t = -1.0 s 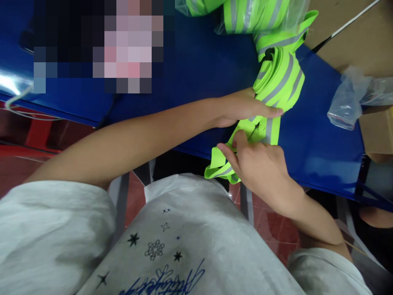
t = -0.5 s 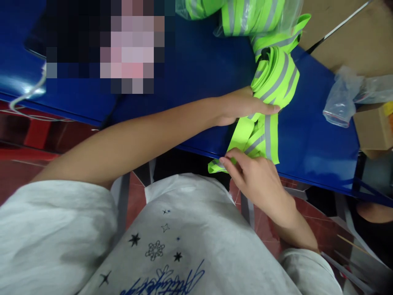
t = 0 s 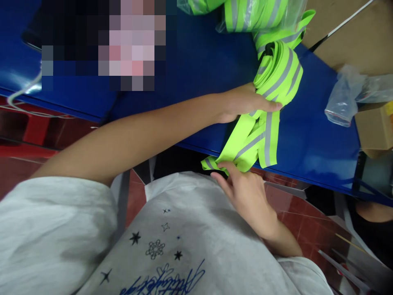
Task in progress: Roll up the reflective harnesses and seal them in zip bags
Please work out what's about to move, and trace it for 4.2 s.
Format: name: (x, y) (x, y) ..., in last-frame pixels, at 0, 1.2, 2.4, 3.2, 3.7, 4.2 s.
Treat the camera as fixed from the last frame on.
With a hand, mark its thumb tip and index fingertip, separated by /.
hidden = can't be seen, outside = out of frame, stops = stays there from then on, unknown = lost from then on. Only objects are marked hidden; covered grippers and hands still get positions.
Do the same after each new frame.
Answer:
neon yellow reflective harness: (272, 88) (272, 89) (281, 95) (279, 96) (272, 109) (285, 98)
left hand: (281, 109)/(282, 106) (281, 108)/(281, 105) (285, 122)/(285, 119) (280, 129)/(282, 124) (276, 135)/(282, 130) (292, 126)/(290, 122)
right hand: (213, 174)/(219, 165) (225, 199)/(218, 196) unknown

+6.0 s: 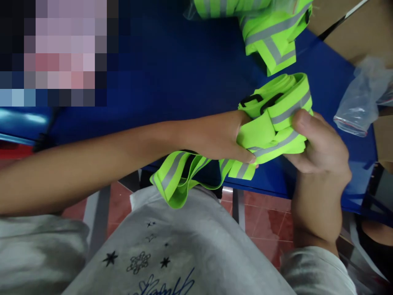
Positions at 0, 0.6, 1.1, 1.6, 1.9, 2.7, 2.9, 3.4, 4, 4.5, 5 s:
neon yellow reflective harness: (275, 119) (295, 110) (279, 129) (258, 121) (286, 98) (290, 123) (289, 128) (318, 91) (320, 95) (291, 100) (293, 93)
left hand: (261, 162)/(267, 158) (290, 198)/(312, 181) (250, 175)/(257, 173) (261, 158)/(263, 153) (270, 160)/(270, 150) (261, 170)/(264, 157) (254, 147)/(261, 136) (281, 98)/(267, 84) (283, 102)/(286, 89) (251, 99)/(261, 89) (304, 138)/(305, 93)

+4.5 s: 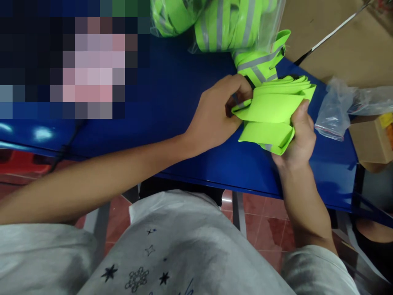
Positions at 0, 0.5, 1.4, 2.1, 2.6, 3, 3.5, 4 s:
neon yellow reflective harness: (274, 113) (275, 108) (263, 123) (263, 140) (259, 122) (266, 113) (260, 101) (256, 99)
clear zip bag: (334, 109) (334, 109) (334, 109) (298, 72) (322, 38) (343, 49) (345, 23) (328, 26)
left hand: (244, 112)/(251, 105) (286, 142)/(284, 108) (271, 142)/(267, 108) (258, 156)/(269, 110) (267, 140)/(254, 109) (272, 123)/(261, 92) (270, 120)/(248, 90) (268, 87)/(248, 89)

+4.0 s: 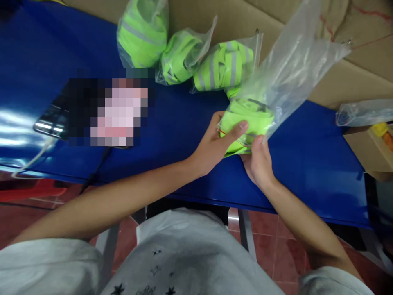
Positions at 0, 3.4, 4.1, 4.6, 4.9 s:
neon yellow reflective harness: (247, 125) (244, 111) (240, 160) (226, 160) (229, 164)
clear zip bag: (284, 82) (227, 102) (241, 148) (225, 150) (230, 153)
right hand: (255, 137)/(246, 122) (278, 144)/(252, 129) (272, 128)/(269, 134) (264, 131)/(264, 134) (261, 132)/(261, 137)

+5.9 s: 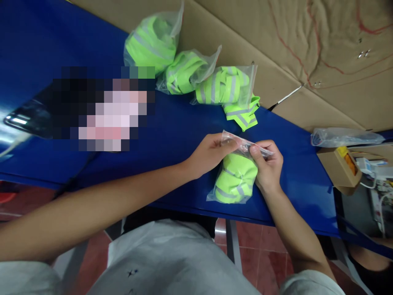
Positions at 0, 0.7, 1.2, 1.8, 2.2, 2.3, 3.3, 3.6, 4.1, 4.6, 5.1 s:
neon yellow reflective harness: (236, 179) (232, 174) (233, 174) (232, 175) (234, 178) (234, 179) (232, 184) (231, 186) (229, 185) (230, 179) (228, 175)
clear zip bag: (238, 168) (234, 166) (234, 166) (234, 167) (236, 169) (236, 170) (234, 175) (233, 178) (230, 178) (230, 171) (229, 167)
left hand: (246, 140)/(247, 145) (228, 133)/(227, 137) (234, 135)/(235, 136) (241, 141)/(239, 141) (245, 145)/(241, 144) (244, 146)/(242, 147) (245, 149)/(244, 151) (247, 155)/(244, 155) (243, 154)/(241, 155) (241, 144)/(239, 146) (241, 141)/(238, 142)
right hand: (250, 148)/(253, 150) (267, 142)/(263, 145) (255, 150)/(256, 143) (253, 154)/(255, 149) (256, 151)/(259, 152) (257, 152)/(259, 152) (249, 155)/(251, 156) (246, 156)/(247, 156) (244, 155)/(244, 156) (251, 149)/(251, 152) (255, 148)/(257, 149)

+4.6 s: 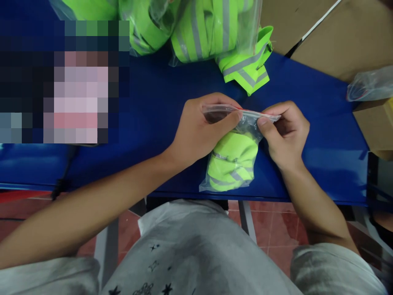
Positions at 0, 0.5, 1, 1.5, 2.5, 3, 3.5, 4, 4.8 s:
neon yellow reflective harness: (232, 161) (229, 158) (229, 163) (240, 166) (257, 143) (244, 155) hidden (270, 157) (306, 73)
clear zip bag: (234, 150) (233, 146) (232, 151) (228, 163) (236, 156) (238, 146) (250, 148) (255, 140) (294, 76)
left hand: (245, 113)/(243, 115) (245, 108)/(240, 109) (247, 119)/(244, 119) (249, 128)/(244, 128) (233, 105)/(241, 119) (232, 112)/(233, 92) unknown
right hand: (261, 118)/(261, 122) (267, 115)/(269, 117) (252, 120)/(252, 121) (245, 127)/(246, 131) (256, 113)/(244, 124) (253, 105)/(246, 114) (333, 168)/(305, 149) (238, 175)/(234, 159) (305, 102)/(299, 93)

